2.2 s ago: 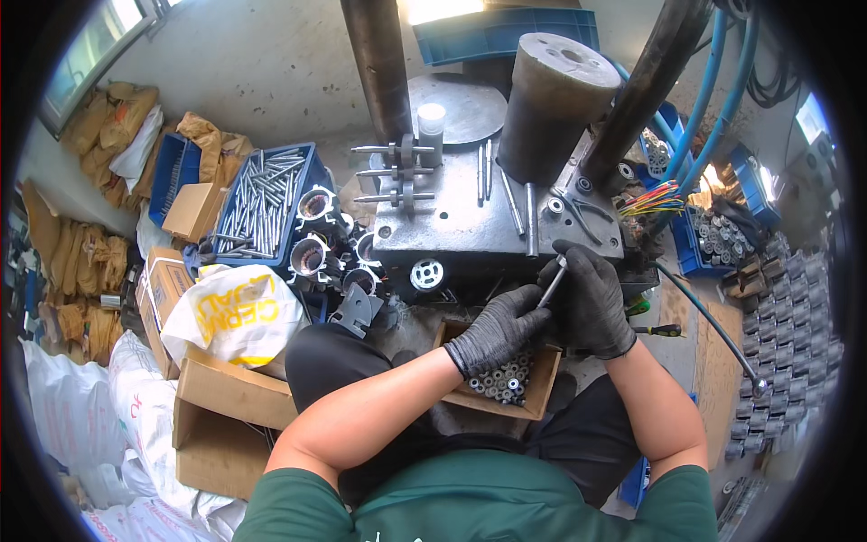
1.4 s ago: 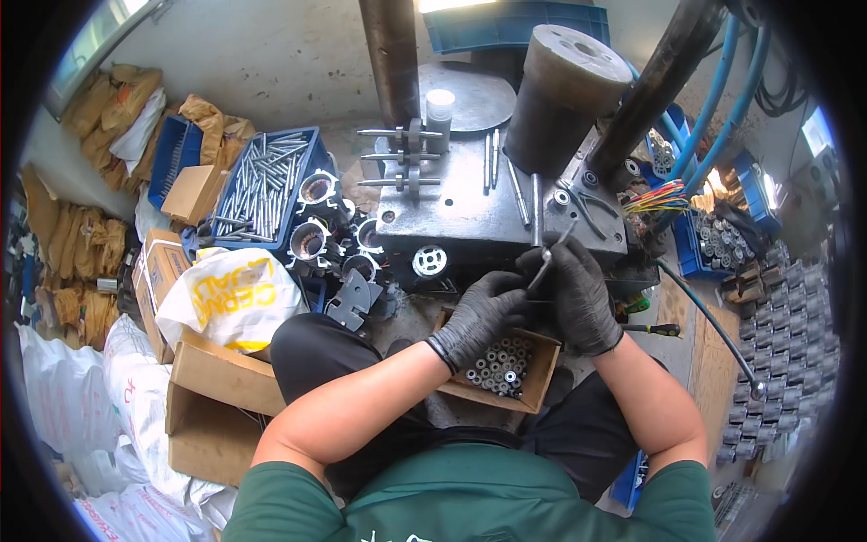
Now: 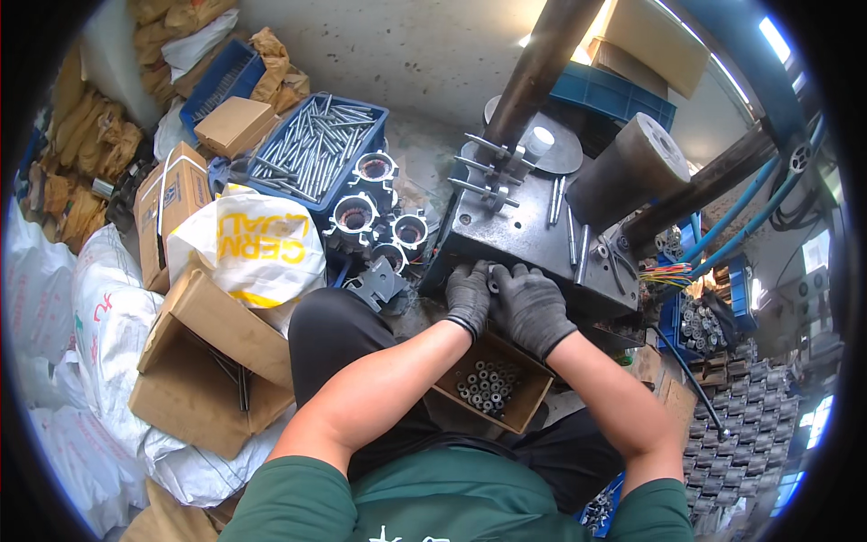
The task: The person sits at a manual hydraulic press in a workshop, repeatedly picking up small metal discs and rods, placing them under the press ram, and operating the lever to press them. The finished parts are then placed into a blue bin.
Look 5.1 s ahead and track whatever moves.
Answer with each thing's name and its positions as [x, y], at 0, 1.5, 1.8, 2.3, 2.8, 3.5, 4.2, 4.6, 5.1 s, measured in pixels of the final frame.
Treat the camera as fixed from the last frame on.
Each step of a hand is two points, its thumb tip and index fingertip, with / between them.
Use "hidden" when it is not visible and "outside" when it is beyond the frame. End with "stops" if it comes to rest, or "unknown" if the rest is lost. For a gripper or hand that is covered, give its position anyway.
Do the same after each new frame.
thin steel shaft: hidden hidden hidden hidden hidden [558, 341] [565, 311] [564, 313] [558, 315]
slotted round metal disc: [490, 280] [533, 362] [535, 362] [555, 365] [601, 337] [610, 310] [687, 162] [660, 137] [670, 143]
slotted round metal disc: hidden [537, 359] [539, 358] [558, 356] [512, 280] stops
small metal washer: hidden hidden hidden hidden hidden [554, 353] [569, 298] [567, 297] [563, 303]
left hand: [484, 260]/[487, 264] [538, 374]/[526, 355] [536, 370]/[523, 351] [543, 350]/[540, 348] [497, 279]/[499, 272] [562, 369]/[564, 364] [573, 316]/[572, 312] [574, 319]/[569, 296] [563, 324]/[562, 294]
right hand: [500, 300]/[500, 271] [533, 387]/[543, 359] [531, 384]/[542, 358] [534, 382]/[546, 357] [581, 351]/[592, 316] [590, 322]/[609, 296] [673, 166]/[683, 153] [655, 144]/[659, 132] [709, 324]/[712, 312]

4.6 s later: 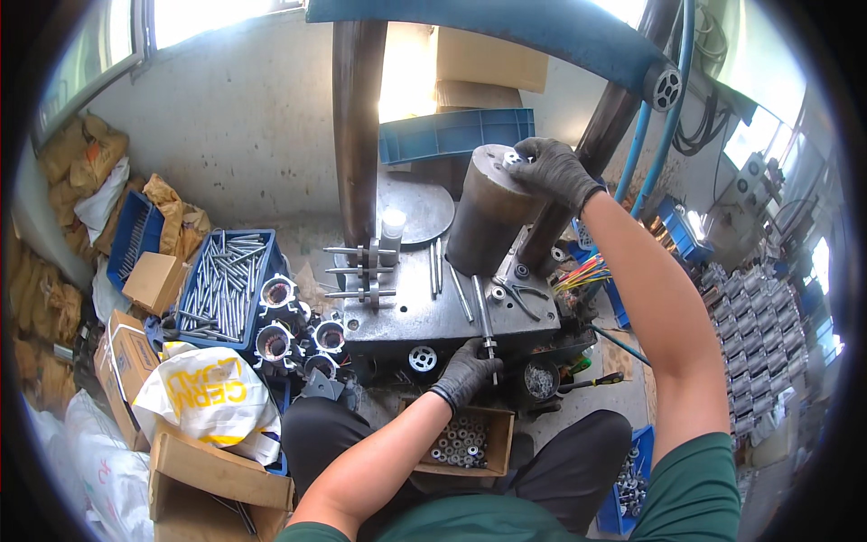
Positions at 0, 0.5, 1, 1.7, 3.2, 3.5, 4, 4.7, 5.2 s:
steel press lever with ball knob: [622, 344] [622, 344] [643, 344] [650, 308] [623, 370] [621, 374] [621, 376] [624, 372] [627, 357]
steel sleeve tube: [482, 308] [485, 305] [489, 203] [471, 77] [509, 88] [511, 89] [512, 93] [509, 100] [514, 100]
thin steel shaft: [492, 360] [487, 364] [511, 265] hidden hidden hidden hidden hidden hidden
small metal washer: [489, 344] [487, 351] [508, 257] hidden hidden hidden hidden hidden hidden
left hand: [502, 363]/[492, 341] [493, 371]/[484, 344] [519, 272]/[511, 230] [499, 141]/[501, 122] [500, 129]/[511, 129] [499, 129]/[511, 130] [504, 134]/[513, 135] [507, 141]/[517, 139] [508, 145]/[522, 139]
right hand: [510, 169]/[514, 152] [632, 313]/[632, 300] [692, 334]/[698, 325] [686, 244]/[695, 231] [649, 426]/[650, 422] [645, 437]/[642, 435] [643, 441]/[641, 437] [652, 427]/[647, 419] [671, 396]/[668, 384]

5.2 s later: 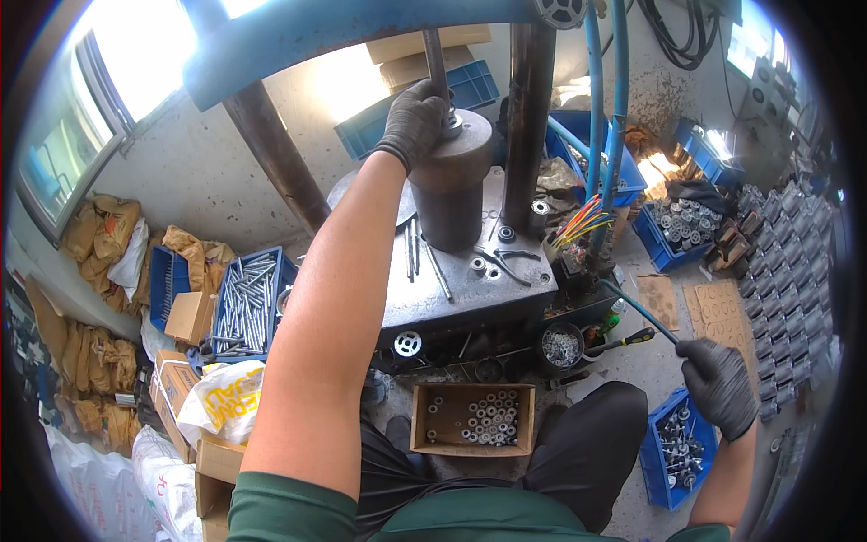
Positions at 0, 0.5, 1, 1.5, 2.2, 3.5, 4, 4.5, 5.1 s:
steel press lever with ball knob: [642, 313] [659, 245] [660, 252] [612, 340] [558, 343] stops
steel sleeve tube: [435, 61] [433, 57] [543, 189] [463, 280] stops
thin steel shaft: hidden hidden hidden [482, 352] [469, 351] [328, 275] stops
thin steel shaft: [439, 272] [439, 272] [439, 272] [439, 272] [439, 272] [439, 272] [441, 294] [469, 324] [477, 328]
slotted round metal disc: [451, 123] [452, 125] [476, 241] [491, 345] hidden hidden hidden hidden hidden
small metal washer: hidden hidden hidden hidden hidden hidden [510, 261] [491, 284] [484, 299]
left hand: [439, 108]/[454, 97] [444, 106]/[448, 88] [495, 180]/[506, 153] [481, 308]/[489, 322] [476, 353]/[469, 342] [432, 310]/[429, 285] [439, 324]/[427, 307] [464, 341]/[477, 340] [476, 347]/[484, 341]
right hand: [691, 362]/[685, 347] [688, 143]/[686, 139] [680, 153]/[682, 143] [668, 357]/[673, 339] [532, 320]/[531, 308] [484, 276]/[492, 271] [515, 261]/[512, 243] [498, 289]/[493, 270] [488, 286]/[475, 284]

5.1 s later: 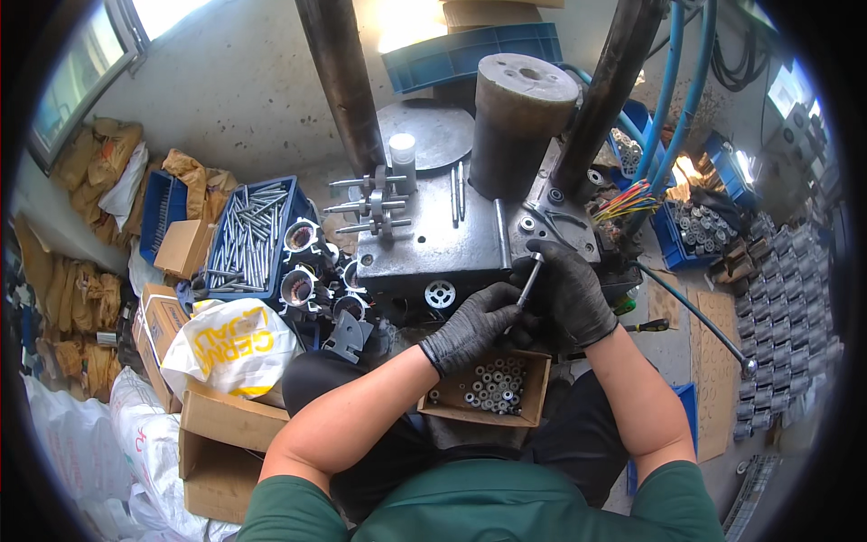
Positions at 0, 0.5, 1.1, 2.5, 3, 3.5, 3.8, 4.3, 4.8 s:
steel press lever with ball knob: [699, 310] [699, 310] [699, 310] [699, 310] [699, 310] [699, 309] [727, 305] [774, 255] [771, 262]
steel sleeve tube: [503, 233] [503, 233] [503, 233] [510, 234] [507, 233] [501, 234] [506, 207] [409, 5] outside
thin steel shaft: [527, 287] [522, 266] [418, 199] [519, 304] [516, 297] [509, 295] [512, 268] [496, 52] hidden
slotted round metal disc: [439, 293] [439, 293] [443, 298] [548, 76] [534, 67] stops
small metal washer: [539, 257] [516, 276] [421, 195] [522, 300] [516, 286] [507, 278] [508, 262] hidden hidden
left hand: [523, 307]/[528, 302] [521, 296]/[522, 275] [444, 221]/[421, 179] [531, 317]/[527, 298] [527, 298]/[523, 284] [516, 298]/[514, 277] [517, 272]/[513, 236] [514, 46]/[495, 28] [522, 44]/[518, 27]
right hand: [547, 245]/[529, 240] [529, 261]/[504, 262] [446, 285]/[436, 291] [561, 90]/[557, 84] [585, 97]/[577, 84] [720, 341]/[729, 321] [736, 311]/[743, 302] [724, 163]/[740, 145] [732, 195]/[740, 183]

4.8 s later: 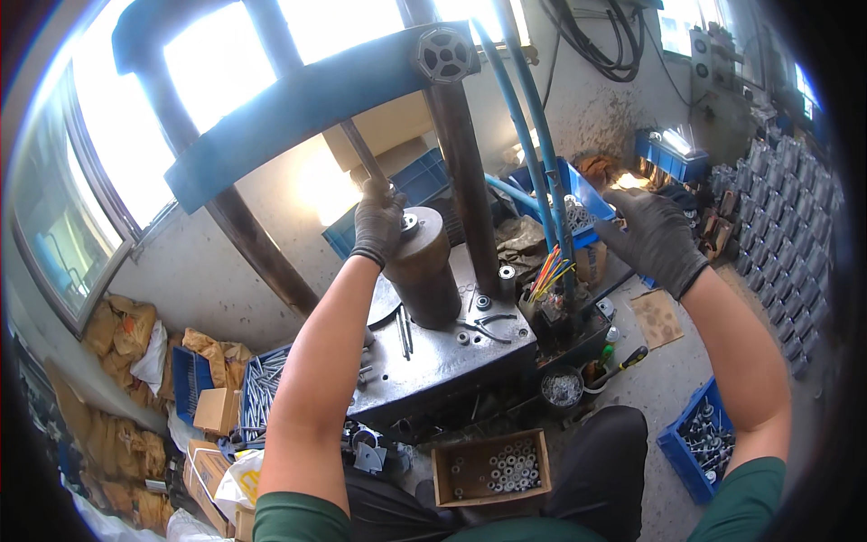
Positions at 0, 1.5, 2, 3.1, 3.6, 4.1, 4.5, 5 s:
steel press lever with ball knob: [614, 286] [619, 355] [619, 355] [625, 355] stops
steel sleeve tube: [360, 149] [382, 148] [385, 148] [385, 150] [388, 161] [391, 163] stops
right hand: [606, 225]/[616, 203] [653, 423]/[659, 419] [656, 417]/[663, 413] [662, 418]/[660, 409] [660, 422]/[663, 417] [665, 415]/[657, 406] stops

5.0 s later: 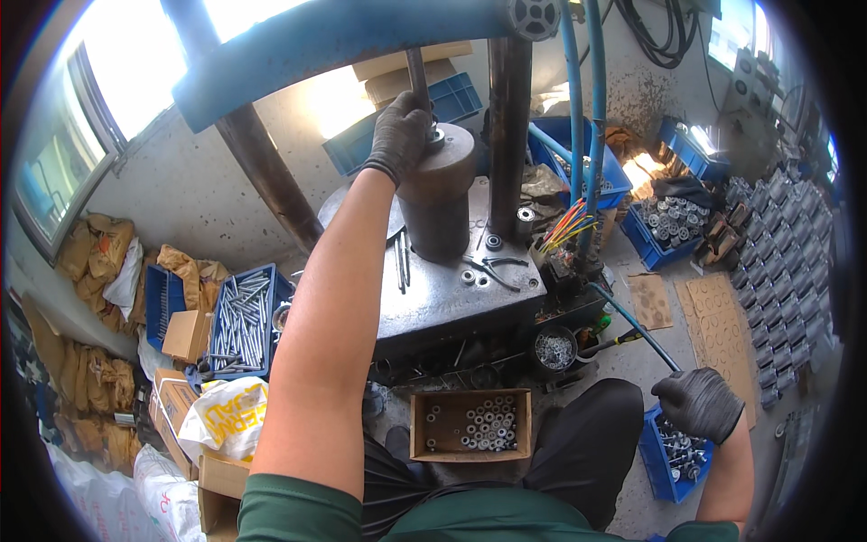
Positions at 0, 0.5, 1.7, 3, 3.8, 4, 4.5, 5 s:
steel press lever with ball knob: [638, 327] [646, 269] [651, 315] stops
steel sleeve tube: [417, 77] [417, 73] [450, 300] [445, 290] stops
thin steel shaft: hidden hidden [465, 365] [329, 330] stops
slotted round metal disc: [435, 137] [435, 134] [478, 351] [348, 326] stops
small metal washer: hidden hidden [474, 341] [337, 327] hidden hidden hidden hidden
small metal washer: [467, 276] [467, 276] [467, 276] [467, 276] [475, 294] [477, 298] [505, 301] [514, 304]
left hand: [418, 121]/[431, 107] [420, 112]/[425, 102] [475, 324]/[480, 331] [317, 329]/[306, 328] [399, 321]/[385, 294] [420, 309]/[402, 278] [423, 318]/[409, 296] [430, 317]/[420, 302]
right hand: [667, 400]/[662, 391] [686, 206]/[687, 199] [622, 373]/[624, 356] [469, 324]/[466, 313] [470, 300]/[474, 291] [473, 303]/[479, 295] [512, 301]/[507, 292] [529, 296]/[517, 293]

